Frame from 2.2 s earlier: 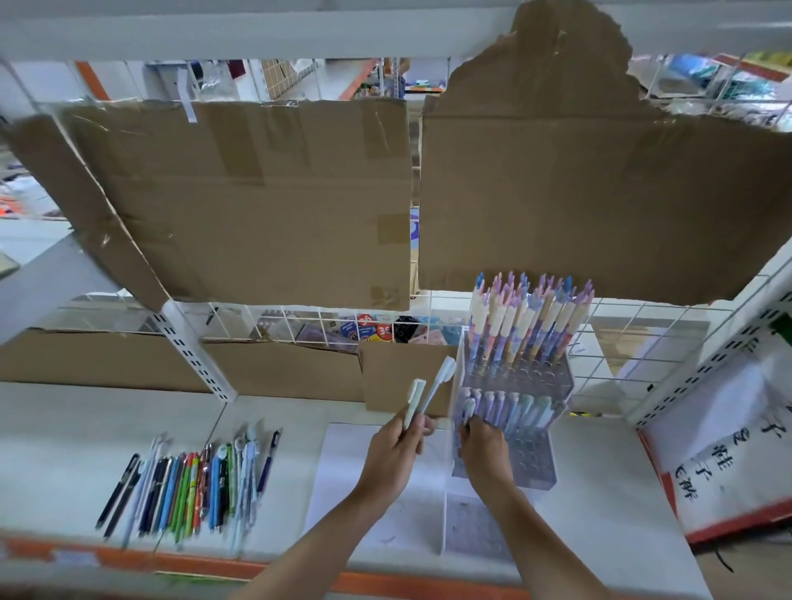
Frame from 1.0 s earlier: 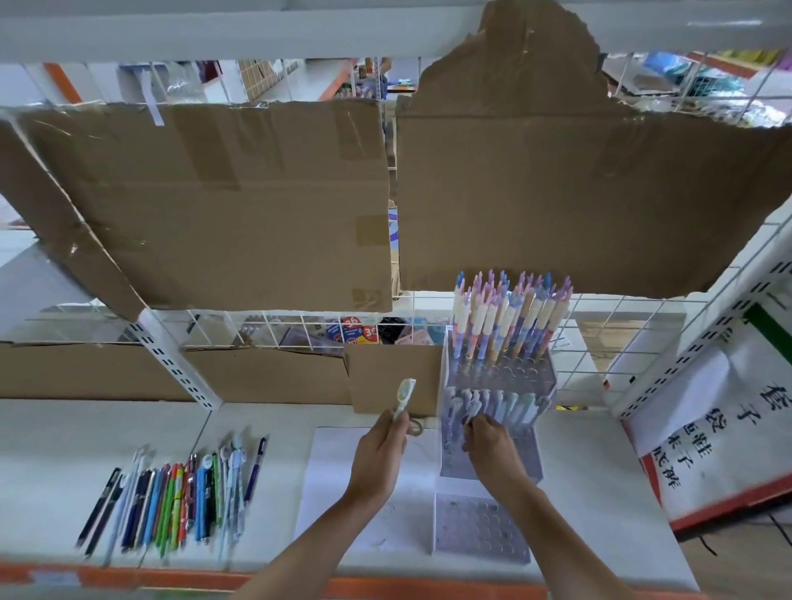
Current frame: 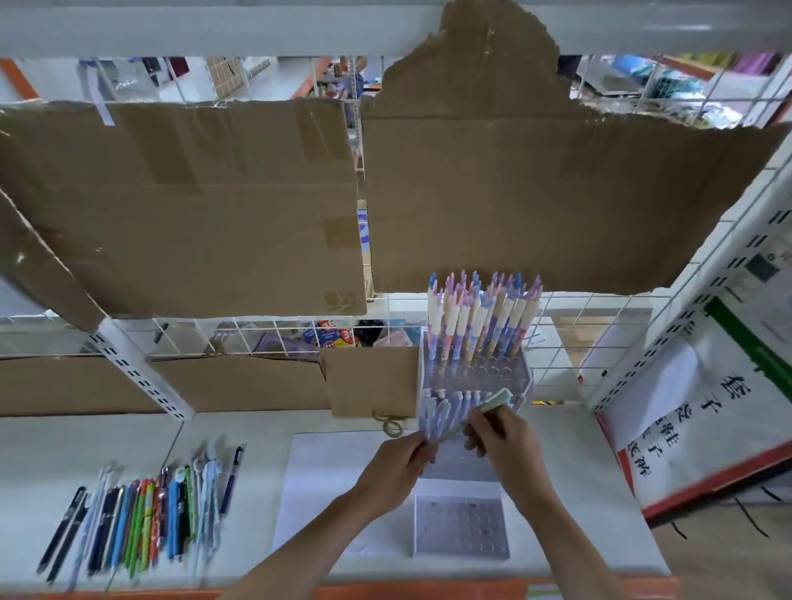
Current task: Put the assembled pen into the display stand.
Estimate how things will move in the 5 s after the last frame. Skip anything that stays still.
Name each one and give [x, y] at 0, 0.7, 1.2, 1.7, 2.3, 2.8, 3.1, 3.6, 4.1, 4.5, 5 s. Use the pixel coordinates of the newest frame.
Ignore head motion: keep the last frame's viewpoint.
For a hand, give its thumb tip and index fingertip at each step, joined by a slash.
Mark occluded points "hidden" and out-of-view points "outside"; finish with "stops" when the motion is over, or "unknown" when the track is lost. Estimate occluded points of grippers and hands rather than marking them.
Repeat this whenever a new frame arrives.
pale mint pen: [471, 417] [461, 412] [454, 420] hidden hidden hidden hidden hidden hidden hidden hidden
pastel pen with rounded clip: hidden hidden hidden hidden hidden hidden hidden [400, 392] [435, 395] [500, 398] [469, 418]
dark navy pen: [231, 481] [231, 481] [231, 481] [231, 481] [231, 481] [268, 449] [292, 428] [392, 388] [418, 386] [399, 389] [398, 390]
left hand: [428, 442]/[433, 461] [425, 454]/[414, 432] [411, 459]/[402, 438] [277, 507]/[270, 498] [229, 492]/[197, 493] [241, 494]/[223, 494] [284, 471]/[276, 472] [371, 436]/[369, 429] [401, 430]/[395, 420] [394, 426]/[383, 431] [396, 431]/[385, 440]
right hand: [473, 413]/[470, 429] [454, 414]/[461, 427] [455, 431]/[465, 434] [342, 495]/[338, 483] [322, 516]/[322, 504] [345, 510]/[348, 499] [354, 475]/[351, 476] [396, 405]/[390, 412] [424, 403]/[422, 419] [494, 404]/[496, 411] [471, 430]/[469, 441]

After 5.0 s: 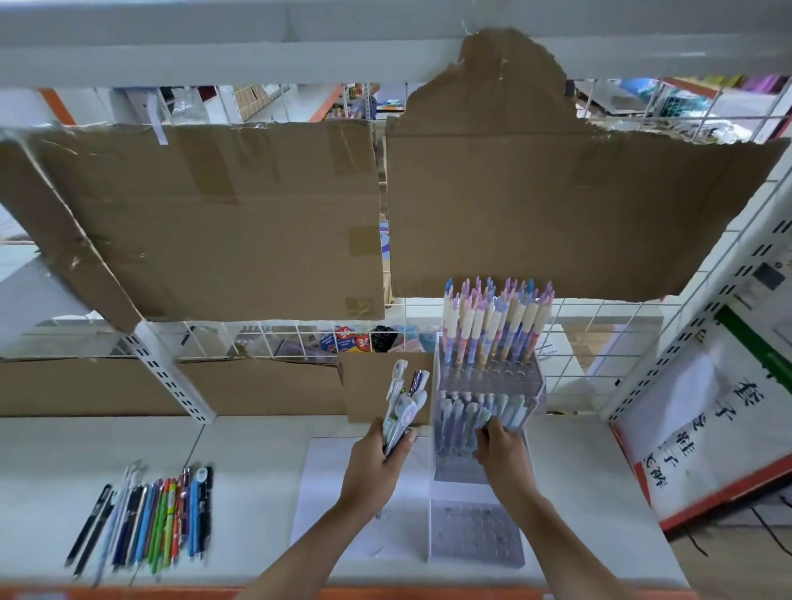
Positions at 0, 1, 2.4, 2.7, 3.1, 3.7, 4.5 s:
pastel pen with rounded clip: [483, 421] [485, 421] [502, 400] [500, 411] [492, 416] hidden hidden
pastel pen with rounded clip: hidden hidden hidden hidden [416, 414] [447, 408] [517, 409]
dark navy pen: [415, 391] [432, 382] [421, 382] [420, 381] [427, 382] [458, 375] [433, 384]
left hand: [412, 430]/[402, 439] [426, 423]/[417, 426] [418, 419]/[409, 425] [416, 419]/[405, 426] [421, 420]/[411, 427] [443, 416]/[446, 413] [434, 414]/[420, 419]
right hand: [485, 433]/[483, 443] [474, 425]/[479, 429] [495, 402]/[500, 410] [499, 419]/[502, 429] [486, 427]/[496, 430] [436, 417]/[452, 426] [514, 411]/[519, 423]

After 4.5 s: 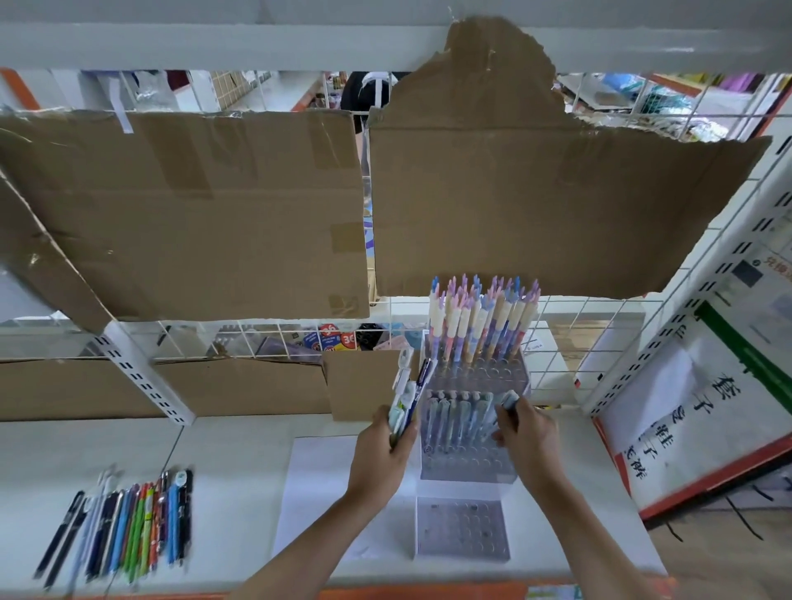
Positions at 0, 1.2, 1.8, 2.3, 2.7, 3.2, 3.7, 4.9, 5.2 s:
pastel pen with rounded clip: hidden [466, 394] [514, 412] [504, 417] hidden hidden hidden hidden hidden
whitish pastel pen: hidden hidden hidden [420, 375] [439, 382] [514, 371] [526, 415] hidden hidden
dark navy pen: [420, 384] [450, 395] [432, 394] [433, 396] [453, 400] [457, 414] [440, 398] hidden hidden
lime green pen: hidden [436, 405] [413, 402] hidden hidden hidden hidden hidden hidden
left hand: [420, 415]/[406, 419] [448, 424]/[446, 438] [427, 421]/[419, 423] [423, 420]/[423, 434] [438, 422]/[435, 450] [437, 426]/[435, 459] [417, 418]/[422, 435] [426, 412]/[427, 441] [421, 418]/[422, 439]
right hand: [500, 409]/[506, 422] [462, 398]/[462, 416] [511, 404]/[508, 410] [501, 428]/[501, 439] [491, 416]/[486, 427] [529, 354]/[529, 369] [524, 417]/[531, 415] [427, 398]/[422, 380] [424, 392]/[416, 396]

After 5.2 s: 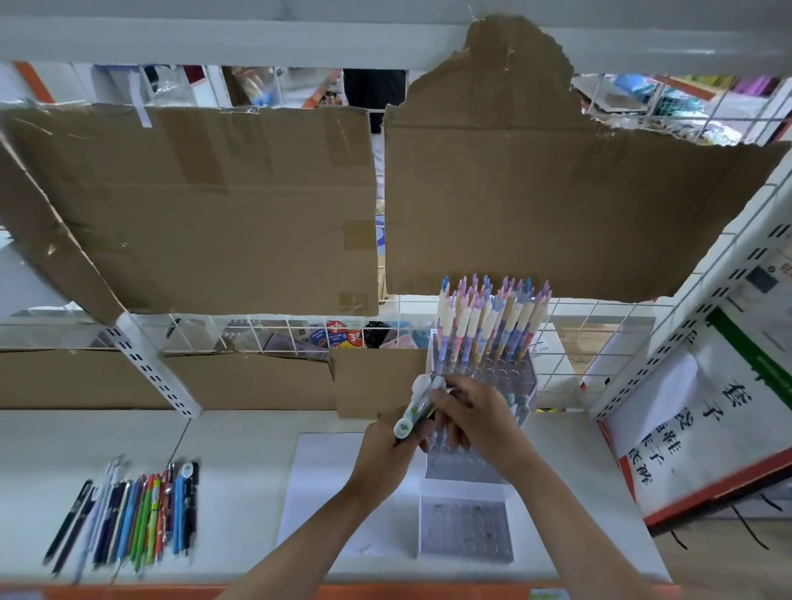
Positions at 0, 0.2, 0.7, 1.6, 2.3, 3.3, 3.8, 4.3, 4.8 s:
pastel pen with rounded clip: hidden [437, 387] [446, 392] [449, 414] hidden hidden hidden hidden hidden
pastel pen with rounded clip: [420, 390] [421, 388] [422, 394] [382, 391] [408, 389] [459, 422] [458, 429] hidden hidden
pale pen with round emblem: [403, 427] [404, 423] [404, 431] [373, 428] [396, 425] [380, 426] [384, 427] [416, 421] [439, 399]
dark navy pen: hidden hidden hidden [409, 396] [424, 408] [419, 392] [423, 393] [461, 387] [437, 389]
lime green pen: hidden [434, 380] [432, 379] [388, 383] [416, 379] [394, 384] [399, 384] [442, 382] [411, 393]
left hand: [429, 416]/[430, 437] [426, 414]/[427, 433] [422, 422]/[424, 420] [392, 418]/[393, 430] [413, 412]/[418, 426] [397, 413]/[401, 429] [399, 414]/[400, 435] [410, 423]/[433, 436] [406, 418]/[408, 428]
right hand: [433, 390]/[425, 394] [444, 381]/[442, 398] [454, 384]/[445, 399] [450, 422]/[447, 418] [435, 391]/[429, 388] [452, 424]/[458, 433] [453, 433]/[456, 439] [408, 428]/[398, 415] [467, 371]/[477, 378]

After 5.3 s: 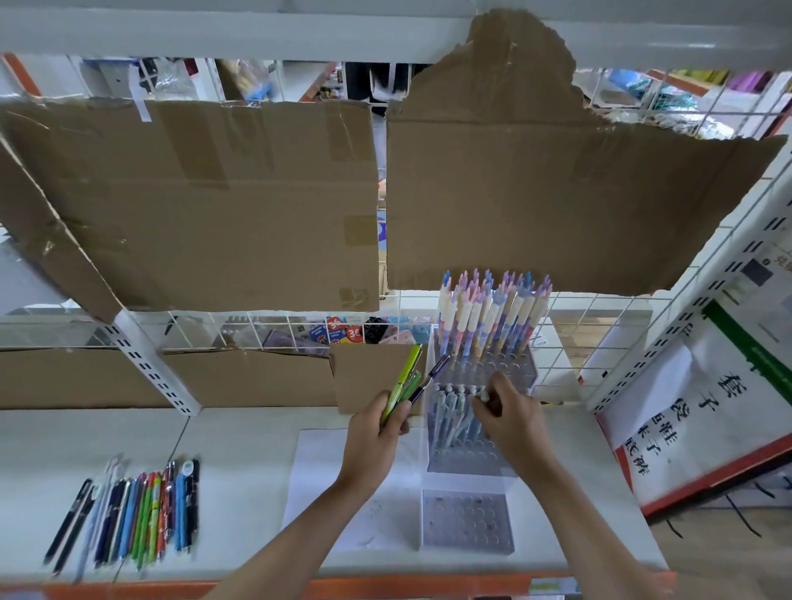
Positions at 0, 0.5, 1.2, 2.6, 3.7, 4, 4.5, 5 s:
dark navy pen: [428, 380] [428, 380] [434, 382] [440, 442] [433, 484] [432, 483] [429, 498] [421, 511]
green pen: [408, 390] [408, 391] [413, 390] [401, 418] [405, 456] [396, 463] [403, 475] [441, 497]
lime green pen: [401, 382] [401, 381] [406, 383] [394, 416] [399, 453] [388, 460] [395, 474] [424, 488]
left hand: [404, 400]/[409, 416] [405, 400]/[410, 416] [408, 402]/[412, 422] [392, 433]/[397, 445] [399, 471]/[406, 484] [393, 478]/[397, 488] [395, 489]/[402, 494] [419, 496]/[426, 513]
right hand: [473, 400]/[490, 401] [468, 407]/[481, 404] [465, 415]/[479, 413] [442, 433]/[441, 451] [433, 478]/[440, 478] [436, 484]/[437, 482] [432, 495]/[433, 519] [438, 498]/[435, 515]

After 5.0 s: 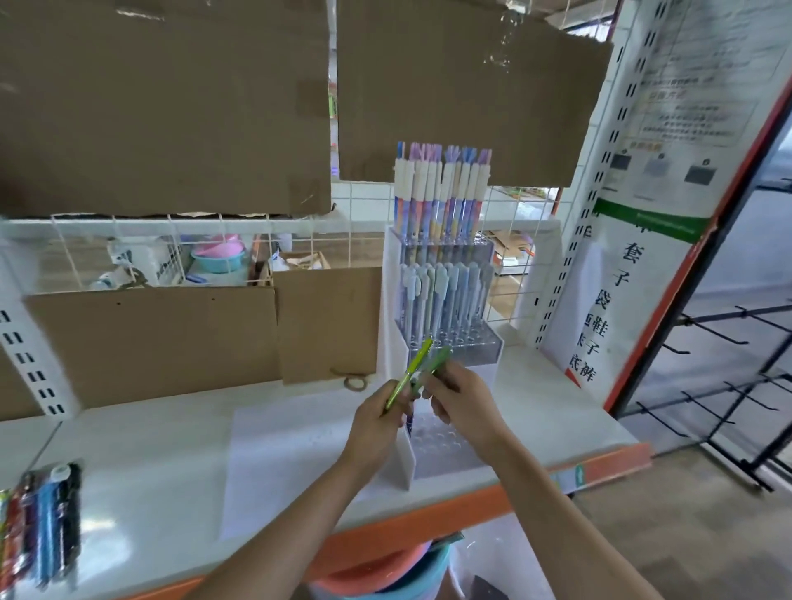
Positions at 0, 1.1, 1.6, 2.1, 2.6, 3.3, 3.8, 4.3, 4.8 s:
green pen: [431, 370] [423, 404] stops
lime green pen: [408, 374] [379, 381] [454, 388] [438, 390] [436, 392] [435, 393] [433, 395] stops
left hand: [404, 386]/[416, 400] [366, 407]/[369, 420] [416, 427]/[408, 429] [428, 442]/[406, 421] [427, 441]/[409, 421] [425, 445]/[407, 424] [424, 445]/[406, 420] [422, 442]/[404, 420] [238, 475]/[233, 454]
right hand: [426, 378]/[428, 392] [425, 406]/[430, 411] [455, 386]/[455, 399] [435, 394]/[440, 409] [435, 395]/[440, 410] [441, 397]/[440, 415] [438, 395]/[439, 412] [432, 402]/[442, 417] [303, 467]/[304, 460]

